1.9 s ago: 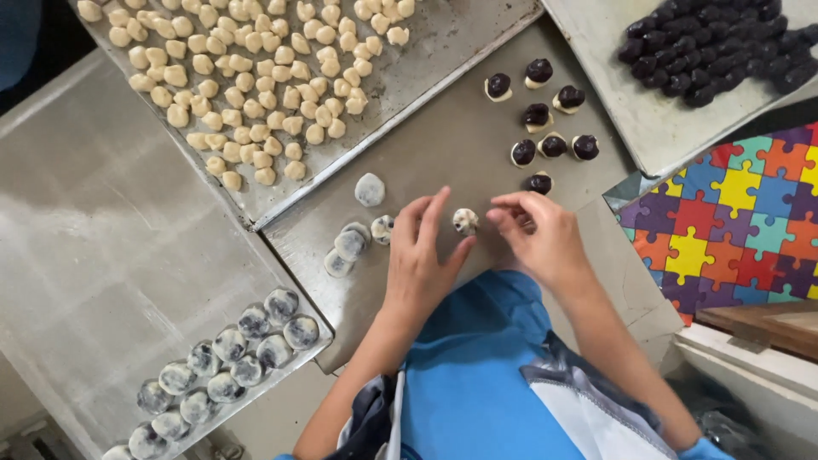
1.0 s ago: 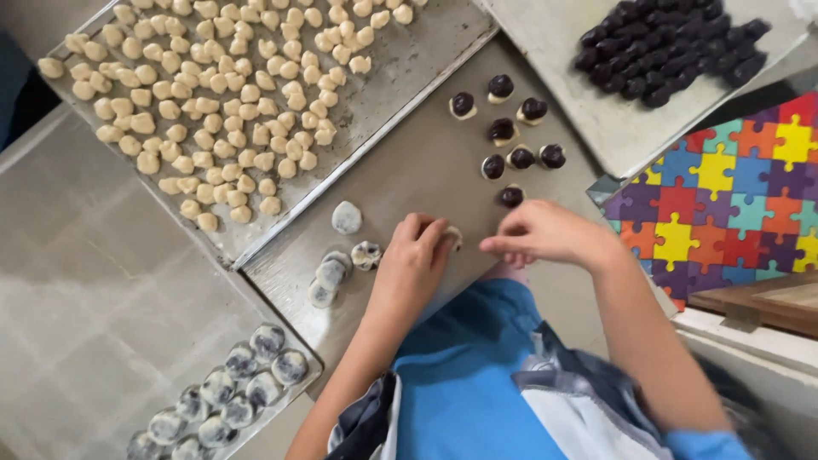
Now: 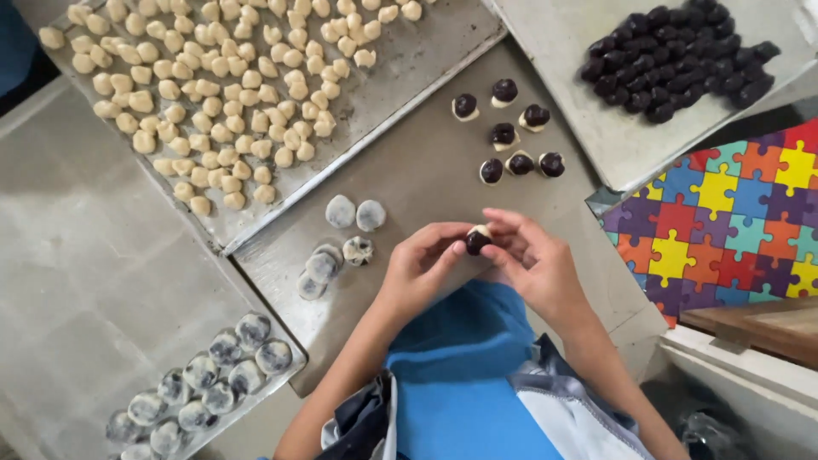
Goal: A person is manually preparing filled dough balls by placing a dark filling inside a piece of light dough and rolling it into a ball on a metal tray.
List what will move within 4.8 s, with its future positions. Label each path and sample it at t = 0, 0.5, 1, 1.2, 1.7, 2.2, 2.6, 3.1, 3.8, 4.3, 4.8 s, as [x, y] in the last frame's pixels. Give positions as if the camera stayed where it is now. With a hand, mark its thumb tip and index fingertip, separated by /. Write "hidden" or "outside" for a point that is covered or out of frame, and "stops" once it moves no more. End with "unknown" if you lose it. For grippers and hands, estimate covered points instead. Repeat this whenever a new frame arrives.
dough piece with dark filling: [478, 239] [467, 246] [458, 241] [463, 241] [460, 234] [458, 234] [458, 235] [464, 234] [452, 232] [385, 188] [385, 188]
dough piece with dark filling: [491, 171] [491, 171] [491, 171] [491, 171] [491, 171] [491, 171] [491, 171] [491, 171] [490, 169] [473, 212] [465, 247]
left hand: [465, 245]/[470, 226] [471, 251]/[464, 230] [458, 247]/[456, 233] [455, 240]/[458, 229] [453, 240]/[457, 224] [457, 247]/[460, 237] [453, 247]/[455, 228] [466, 248]/[461, 230] [453, 255]/[452, 238] [450, 235]/[453, 205] [461, 255]/[456, 220]
right hand: [482, 249]/[486, 215] [475, 247]/[472, 230] [468, 249]/[466, 238] [471, 251]/[467, 245] [472, 250]/[464, 232] [465, 244]/[459, 237] [469, 233]/[469, 229] [464, 239]/[492, 243] [499, 170]/[502, 166] [475, 228]/[480, 198] [472, 256]/[461, 232]

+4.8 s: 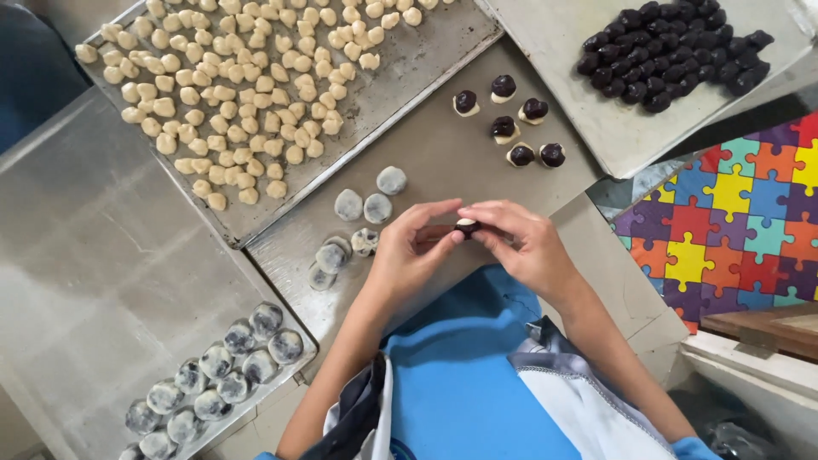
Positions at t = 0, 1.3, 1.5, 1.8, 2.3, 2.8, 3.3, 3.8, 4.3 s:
dough piece with dark filling: [467, 227] [447, 232] [449, 232] [449, 232] [450, 226] [447, 224] [451, 232] [455, 227] [402, 176]
left hand: [463, 233]/[457, 201] [446, 245]/[438, 226] [447, 237]/[442, 224] [442, 244]/[437, 215] [446, 235]/[445, 225] [445, 240]/[438, 220] [459, 242]/[451, 220] [445, 230]/[445, 217] [443, 227]/[435, 201]
right hand: [473, 234]/[462, 211] [459, 240]/[459, 236] [458, 251]/[458, 235] [462, 245]/[458, 221] [455, 234]/[454, 232] [456, 231]/[447, 224] [450, 232]/[488, 244] [465, 226]/[487, 233] [518, 164]/[525, 149]

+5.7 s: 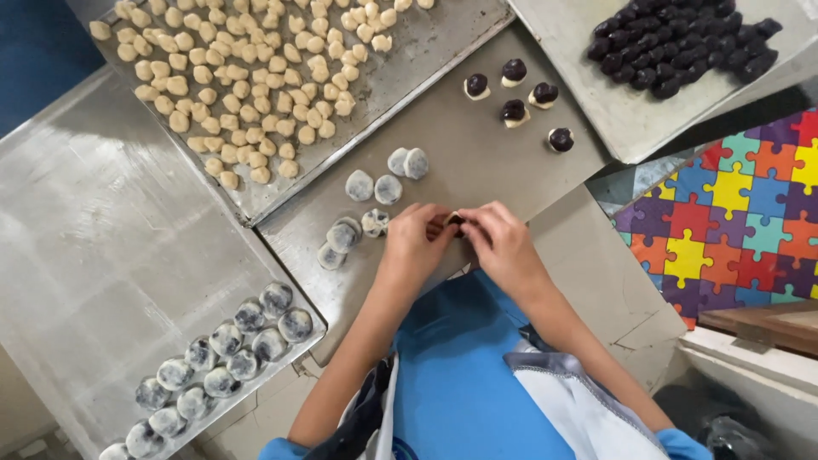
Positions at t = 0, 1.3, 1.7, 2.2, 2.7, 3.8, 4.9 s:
dough piece with dark filling: [455, 222] [462, 205] [459, 206] [470, 209] [468, 206] [443, 156] [443, 156]
dough piece with dark filling: [560, 139] [560, 139] [560, 139] [560, 139] [558, 134] [503, 186] [476, 209]
left hand: [454, 226]/[450, 211] [454, 213]/[453, 184] [453, 214]/[456, 190] [470, 222]/[464, 196] [461, 218]/[461, 200] [492, 193]/[498, 165] [475, 211]/[473, 195]
right hand: [465, 228]/[459, 215] [468, 214]/[461, 204] [465, 203]/[470, 201] [469, 207]/[492, 221] [549, 144]/[550, 145] [516, 192]/[516, 154] [479, 217]/[480, 193]

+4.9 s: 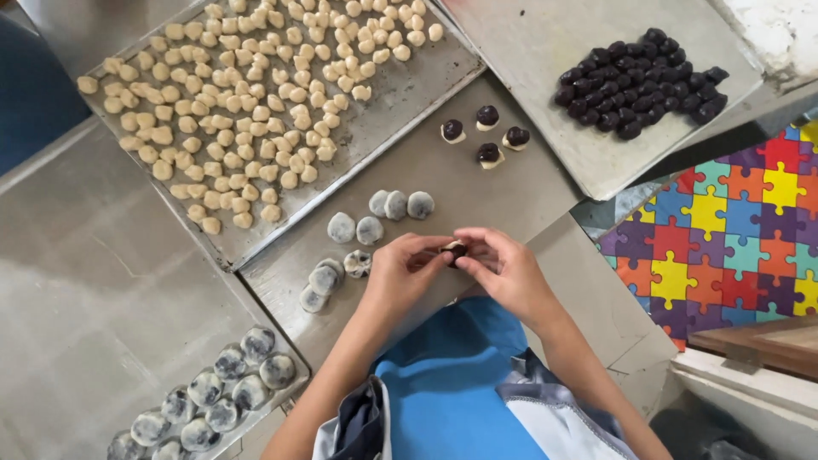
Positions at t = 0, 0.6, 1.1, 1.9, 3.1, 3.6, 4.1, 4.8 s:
dough piece with dark filling: [455, 252] [457, 251] [457, 248] [458, 242] [466, 235] [452, 245] [391, 170] [391, 170]
dough piece with dark filling: [489, 155] [489, 155] [489, 155] [489, 155] [489, 155] [489, 155] [483, 154] [474, 200]
left hand: [453, 257]/[451, 240] [450, 252]/[449, 243] [450, 249]/[452, 235] [461, 258]/[458, 241] [470, 251]/[463, 232] [458, 257]/[452, 236] [461, 240]/[457, 223] [471, 222]/[466, 197]
right hand: [457, 262]/[457, 238] [464, 271]/[462, 258] [466, 265]/[461, 251] [464, 252]/[457, 240] [468, 250]/[491, 259] [533, 183]/[529, 190] [483, 147]/[496, 159] [481, 213]/[477, 171]

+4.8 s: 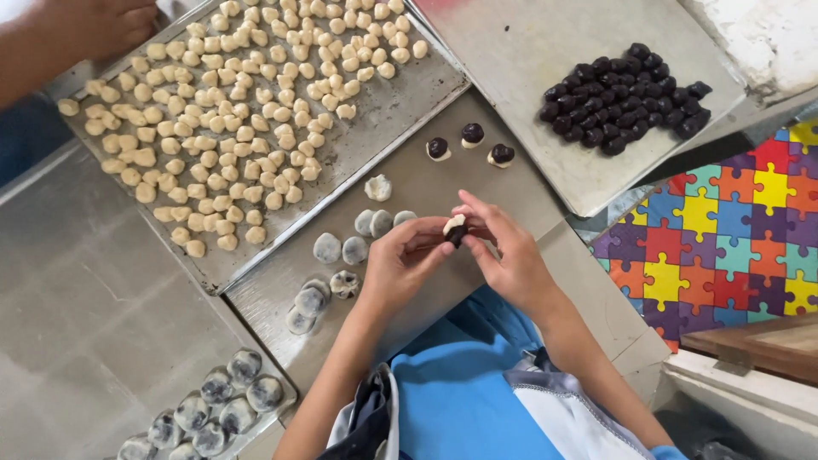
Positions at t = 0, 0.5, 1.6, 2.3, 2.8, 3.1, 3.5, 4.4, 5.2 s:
dough piece with dark filling: [455, 230] [458, 260] [449, 262] [450, 261] [449, 259] [446, 261] [449, 257] [392, 209] [392, 209]
dough piece with dark filling: [501, 155] [501, 155] [501, 155] [501, 155] [501, 155] [501, 155] [501, 155] [493, 166] [457, 245]
left hand: [455, 247]/[450, 221] [458, 266]/[454, 245] [440, 259]/[440, 248] [447, 273]/[438, 250] [444, 271]/[448, 263] [451, 285]/[437, 240] [452, 271]/[444, 250] [448, 253]/[446, 241] [455, 254]/[453, 236]
right hand: [465, 238]/[459, 198] [461, 257]/[453, 242] [453, 269]/[450, 261] [459, 275]/[453, 251] [457, 266]/[452, 262] [446, 268]/[473, 276] [450, 261]/[476, 277] [496, 174]/[504, 164] [463, 255]/[463, 234]

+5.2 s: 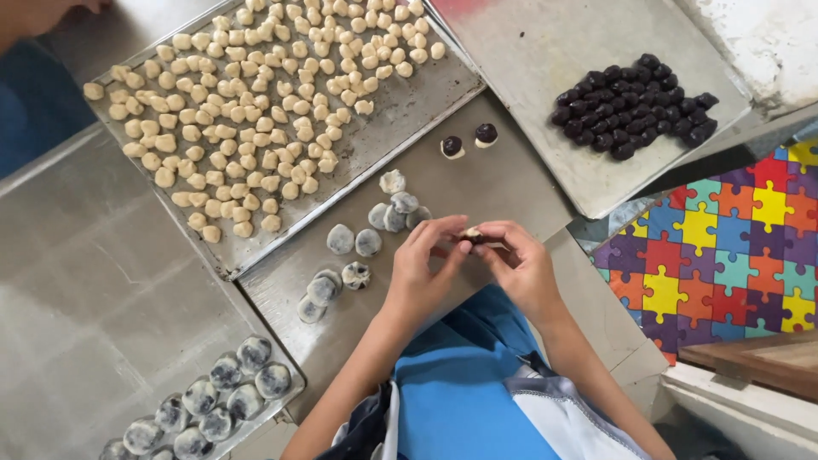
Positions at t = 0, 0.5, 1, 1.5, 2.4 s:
dough piece with dark filling: [470, 236] [475, 249] [463, 264] [466, 253] [468, 243]
left hand: [470, 244]/[467, 226] [474, 247]/[469, 238] [461, 268]/[456, 256] [459, 261]/[458, 246] [464, 253]/[466, 248]
right hand: [475, 247]/[476, 226] [480, 250]/[481, 231] [466, 262]/[464, 252] [470, 263]/[471, 256] [476, 253]/[468, 243]

